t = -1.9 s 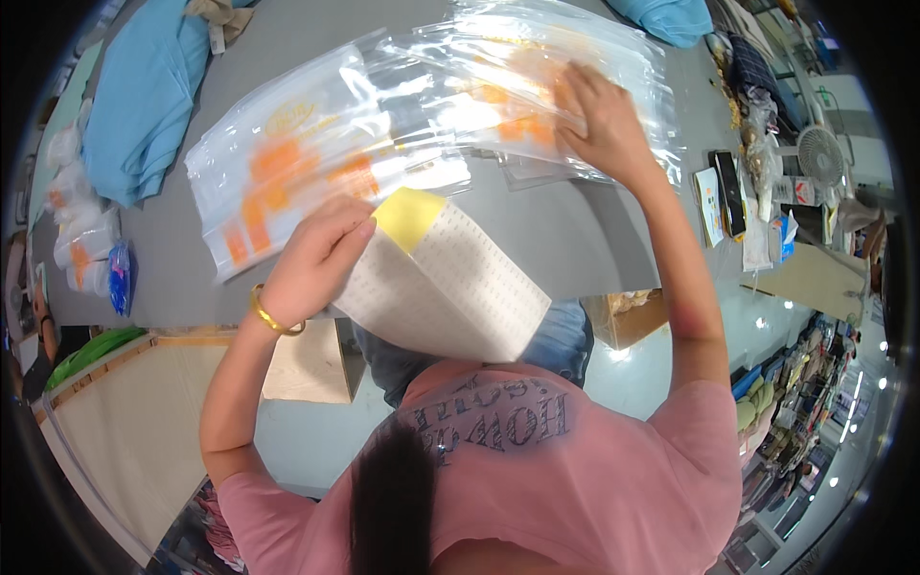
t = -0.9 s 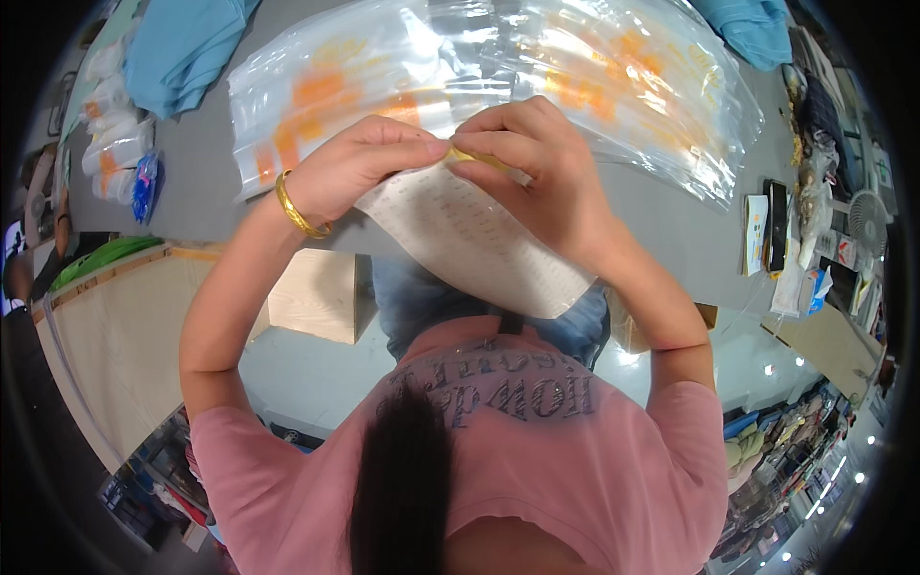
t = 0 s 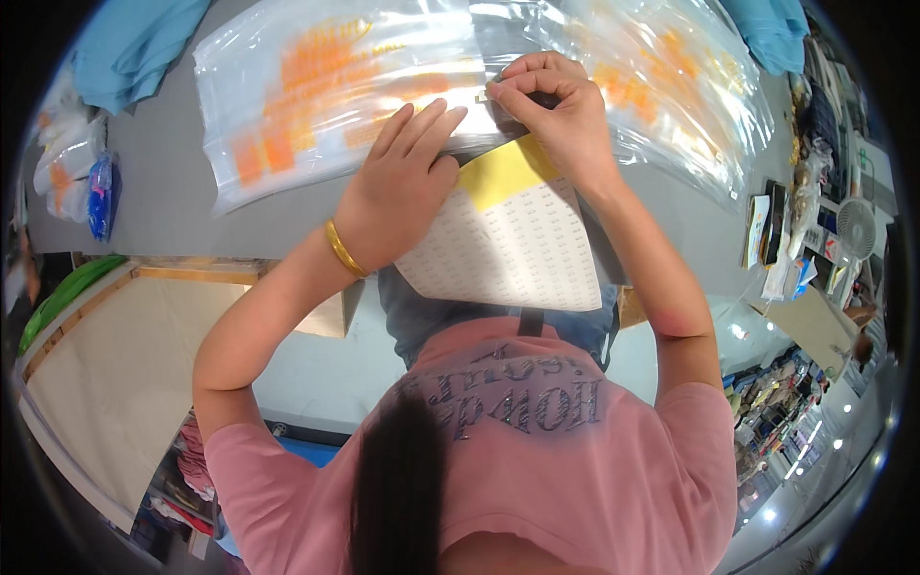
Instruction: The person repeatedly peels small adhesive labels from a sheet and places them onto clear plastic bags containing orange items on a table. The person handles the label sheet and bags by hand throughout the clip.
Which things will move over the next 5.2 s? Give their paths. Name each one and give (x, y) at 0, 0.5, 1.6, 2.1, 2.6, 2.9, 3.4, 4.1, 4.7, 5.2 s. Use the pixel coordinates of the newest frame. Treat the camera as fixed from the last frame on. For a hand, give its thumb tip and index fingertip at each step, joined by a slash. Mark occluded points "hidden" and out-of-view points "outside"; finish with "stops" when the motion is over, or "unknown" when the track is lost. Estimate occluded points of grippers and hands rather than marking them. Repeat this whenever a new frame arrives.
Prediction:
white label sheet with yellow backing: (506, 234) (513, 224) (491, 264) (497, 248) (498, 240) (500, 257) (490, 273) (465, 259) (497, 242) (504, 227)
clear plastic bag with orange print: hidden hidden (355, 95) (355, 95) (355, 95) (350, 92) (342, 82) (341, 71) (662, 81) (662, 81)
left hand: (442, 178)/(432, 177) (451, 167)/(448, 157) (461, 188)/(471, 204) (433, 195)/(422, 192) (432, 188)/(426, 180) (433, 210)/(431, 203) (431, 236)/(419, 230) (421, 236)/(420, 247) (463, 193)/(471, 209) (428, 188)/(417, 184)
right hand: (499, 94)/(502, 93) (491, 61)/(527, 48) (507, 218)/(509, 205) (480, 110)/(482, 109) (466, 87)/(508, 69) (467, 49)/(485, 52) (445, 44)/(462, 43) (411, 14)/outside (545, 212)/(541, 194) (539, 94)/(538, 95)

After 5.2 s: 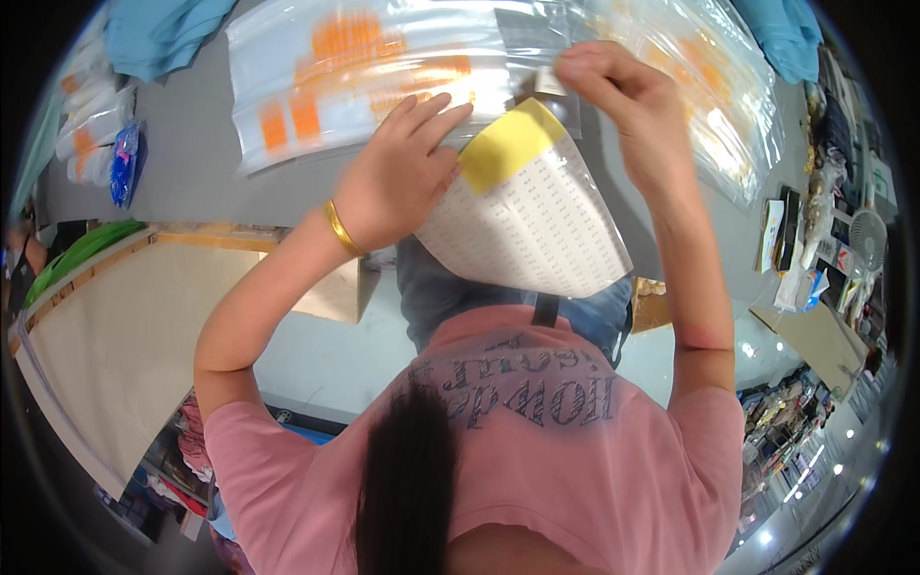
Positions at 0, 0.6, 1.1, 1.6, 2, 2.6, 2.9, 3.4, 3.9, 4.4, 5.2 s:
white label sheet with yellow backing: (525, 208) (522, 215) (523, 214) (507, 237) (542, 221) (540, 218) (538, 212) (535, 219) (531, 222) (523, 215) (533, 208)
clear plastic bag with orange print: (377, 72) (377, 72) (380, 75) (383, 69) (663, 63) (664, 71) stops
small white adhesive label: (548, 82) (476, 81) hidden hidden hidden hidden hidden hidden hidden hidden hidden
small white adhesive label: hidden hidden hidden hidden hidden (482, 90) (485, 89) (500, 79) (491, 90) stops
left hand: (452, 166)/(442, 162) (458, 170)/(450, 166) (466, 175)/(453, 170) (458, 198)/(439, 196) (463, 198)/(444, 194) (465, 180)/(454, 171) (468, 178)/(456, 168) (464, 188)/(454, 182) (470, 191)/(453, 186) (468, 186)/(446, 183) (464, 181)/(446, 174)
right hand: (562, 79)/(561, 81) (484, 84)/(497, 88) (480, 25)/outside outside outside (494, 78)/(494, 89) (493, 82)/(496, 95) (511, 70)/(506, 80) (503, 84)/(504, 96) (515, 77)/(543, 37) (539, 58)/(559, 26)

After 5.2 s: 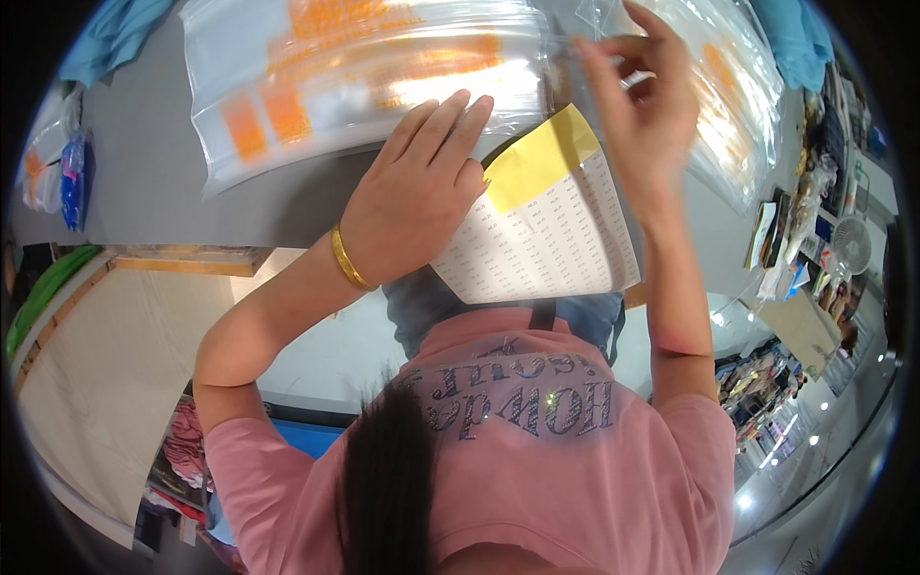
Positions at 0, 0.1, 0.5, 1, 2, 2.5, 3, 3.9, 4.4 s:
white label sheet with yellow backing: (546, 218) (546, 217) (543, 219) (546, 223) (574, 229) (535, 247) (521, 236) (519, 233) (517, 225)
clear plastic bag with orange print: (374, 63) (374, 63) (374, 63) (371, 58) (700, 87) stops
left hand: (467, 185)/(447, 178) (465, 183)/(448, 174) (466, 169)/(458, 158) (475, 193)/(470, 177) (527, 193)/(530, 203) (479, 200)/(503, 178) (482, 214)/(509, 205) (479, 208)/(511, 202) (480, 202)/(510, 201)
right hand: (571, 52)/(597, 19) (567, 57)/(571, 48) (510, 78)/(516, 91) (518, 12)/(540, 29) (658, 167)/(667, 141) (552, 204)/(546, 181) (529, 199)/(526, 176) (513, 190)/(518, 172) (508, 186)/(514, 165)

